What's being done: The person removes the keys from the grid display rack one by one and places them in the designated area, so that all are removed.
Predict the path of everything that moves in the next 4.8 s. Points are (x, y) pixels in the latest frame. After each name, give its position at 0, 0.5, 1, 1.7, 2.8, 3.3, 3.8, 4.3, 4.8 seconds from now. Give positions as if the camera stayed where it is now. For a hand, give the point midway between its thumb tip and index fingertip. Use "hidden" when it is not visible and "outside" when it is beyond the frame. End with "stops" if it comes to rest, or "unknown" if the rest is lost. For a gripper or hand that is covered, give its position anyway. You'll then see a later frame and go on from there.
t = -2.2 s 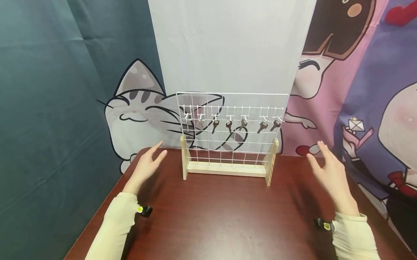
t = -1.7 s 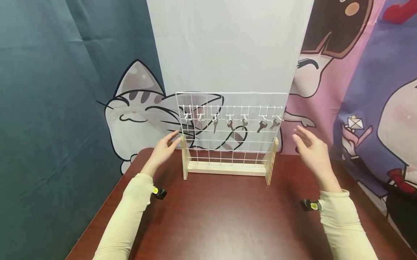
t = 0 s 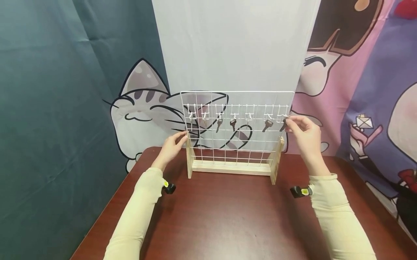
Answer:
silver key: (284, 123) (266, 137) (233, 157) (205, 184) (192, 195) stops
right hand: (288, 119) (266, 133) (234, 154) (205, 182) (192, 194) (191, 193) (191, 192) (192, 191) (210, 183)

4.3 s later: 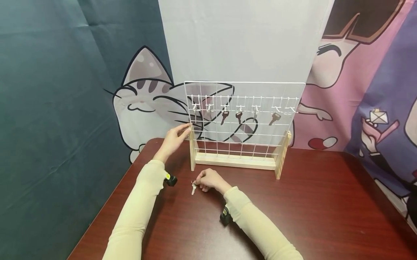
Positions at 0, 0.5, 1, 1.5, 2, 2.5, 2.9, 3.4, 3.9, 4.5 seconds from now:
silver key: (275, 118) (275, 118) (275, 118) (275, 118) (274, 119) (272, 121) (275, 122) (281, 120) (273, 126) (235, 150)
right hand: (195, 185) (213, 177) (249, 161) (271, 131) (275, 119) (274, 117) (277, 118) (284, 116) (274, 121) (236, 145)

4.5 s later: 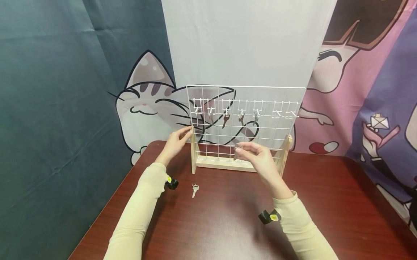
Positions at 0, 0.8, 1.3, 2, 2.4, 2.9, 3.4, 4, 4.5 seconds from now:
silver key: (236, 152) (220, 170) (211, 181) (205, 188) (205, 190) stops
right hand: (237, 148) (220, 165) (210, 177) (205, 184) (203, 187) stops

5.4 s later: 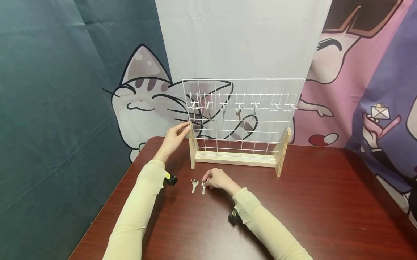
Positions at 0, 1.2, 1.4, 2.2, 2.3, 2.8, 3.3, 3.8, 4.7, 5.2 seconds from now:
right hand: (203, 185) (214, 179) (223, 175) (248, 150) (250, 145) (258, 122) (254, 113) stops

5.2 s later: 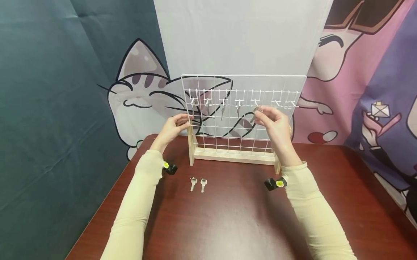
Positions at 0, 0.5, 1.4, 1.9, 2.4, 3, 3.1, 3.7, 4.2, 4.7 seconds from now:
silver key: (254, 116) (247, 127) (222, 175) (215, 183) (212, 191) (211, 193) (212, 193) (213, 190) stops
right hand: (255, 111) (248, 125) (223, 173) (214, 181) (213, 185) (211, 187) (211, 187) (213, 183) stops

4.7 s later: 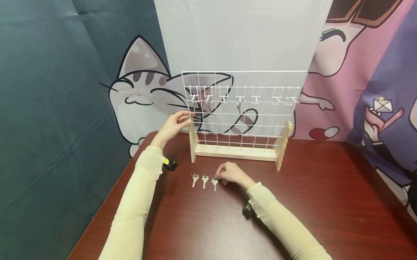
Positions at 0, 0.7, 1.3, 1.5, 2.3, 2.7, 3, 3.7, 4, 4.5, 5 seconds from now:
silver key: (238, 108) (238, 108) (238, 108) (238, 108) (238, 108) (238, 108) (238, 108) (237, 111) (238, 112) (240, 114) (240, 125)
right hand: (216, 178) (217, 177) (216, 178) (219, 177) (237, 140) (245, 114) (241, 109) (238, 106) (239, 106) (242, 107) (241, 119)

